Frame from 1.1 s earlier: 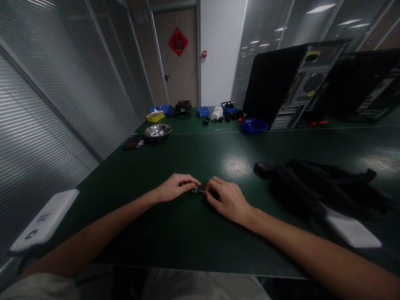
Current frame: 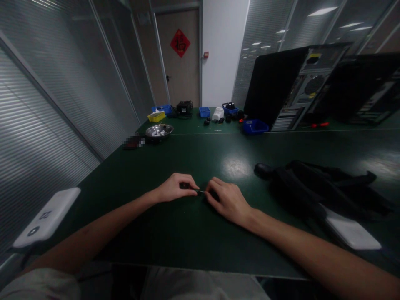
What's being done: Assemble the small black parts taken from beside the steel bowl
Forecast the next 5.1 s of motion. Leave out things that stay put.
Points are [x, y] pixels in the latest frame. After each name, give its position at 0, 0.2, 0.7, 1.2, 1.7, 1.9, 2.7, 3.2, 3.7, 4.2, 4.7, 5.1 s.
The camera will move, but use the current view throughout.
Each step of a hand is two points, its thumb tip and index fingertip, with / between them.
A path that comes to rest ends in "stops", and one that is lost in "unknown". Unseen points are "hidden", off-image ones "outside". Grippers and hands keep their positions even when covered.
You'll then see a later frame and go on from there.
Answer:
small black part: [198, 192] [199, 193] [199, 192] [200, 192] [199, 192] [198, 193] [197, 191] [196, 187] [157, 158] hidden hidden hidden
left hand: [197, 195]/[199, 191] [198, 197]/[201, 192] [198, 196]/[200, 191] [199, 196]/[203, 192] [198, 194]/[201, 190] [195, 184]/[197, 181] [195, 195]/[201, 191] [193, 191]/[202, 185] [159, 161]/[161, 155] [128, 155]/[128, 154] stops

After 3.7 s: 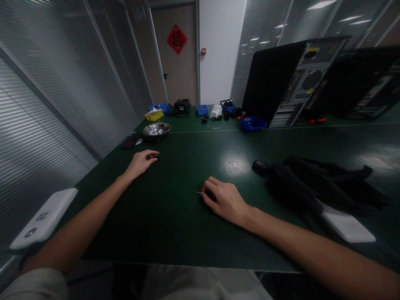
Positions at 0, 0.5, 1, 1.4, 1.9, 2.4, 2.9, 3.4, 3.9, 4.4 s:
small black part: hidden hidden hidden hidden hidden [194, 183] [195, 187] [197, 190] stops
left hand: [156, 160]/[159, 154] [126, 154]/[125, 153] [124, 154]/[124, 154] [125, 155]/[125, 154] [128, 155]/[129, 153] [191, 183]/[197, 182] [194, 191]/[198, 187] [195, 192]/[199, 188] [197, 196]/[200, 190] [197, 195]/[201, 192]

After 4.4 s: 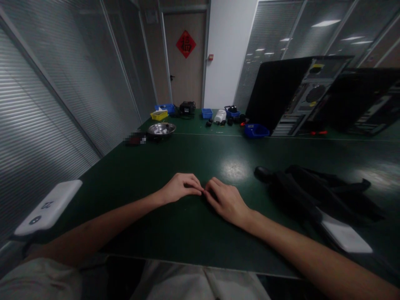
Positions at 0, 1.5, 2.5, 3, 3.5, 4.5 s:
small black part: [201, 191] [196, 188] [130, 151] hidden hidden hidden
small black part: hidden hidden hidden hidden [135, 152] [199, 191]
left hand: [202, 195]/[205, 193] [193, 190]/[201, 187] [131, 153]/[133, 151] [131, 154]/[132, 152] [138, 154]/[138, 153] [197, 193]/[200, 190]

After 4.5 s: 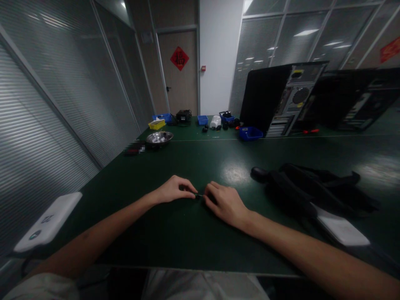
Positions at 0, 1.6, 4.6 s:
left hand: [194, 198]/[197, 194] [196, 191]/[198, 188] [129, 163]/[130, 161]

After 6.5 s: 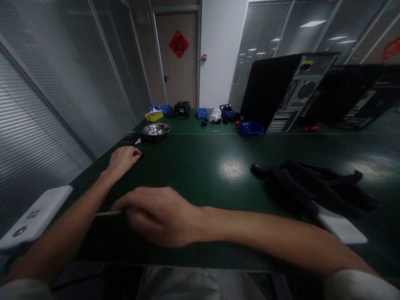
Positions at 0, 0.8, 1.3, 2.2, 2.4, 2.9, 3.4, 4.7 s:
small black part: [141, 156] [199, 192] [199, 193] [201, 194] [201, 194] [201, 194] [201, 193] [204, 196]
left hand: [141, 156]/[142, 156] [200, 198]/[205, 187] [201, 199]/[203, 193] [202, 198]/[204, 194] stops

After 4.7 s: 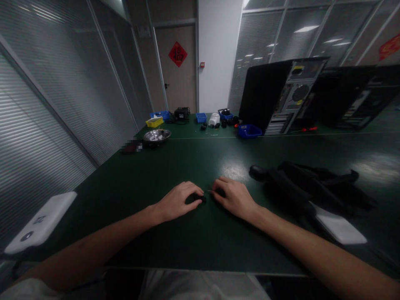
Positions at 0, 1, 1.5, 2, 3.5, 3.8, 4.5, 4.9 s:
small screwdriver with metal tip: [212, 191] [212, 192] [212, 192] [211, 192] [209, 191] [209, 191] [206, 175] [208, 169]
small black part: hidden hidden hidden hidden hidden hidden [197, 179] [199, 169]
left hand: [200, 203]/[204, 198] [125, 160]/[122, 158] [122, 159]/[122, 158] unknown
right hand: [215, 193]/[215, 193] [215, 194]/[215, 193] [215, 194]/[215, 193] [215, 194]/[214, 193] [211, 192]/[211, 192] [211, 193]/[211, 192] [207, 175]/[207, 177] [210, 169]/[211, 171]

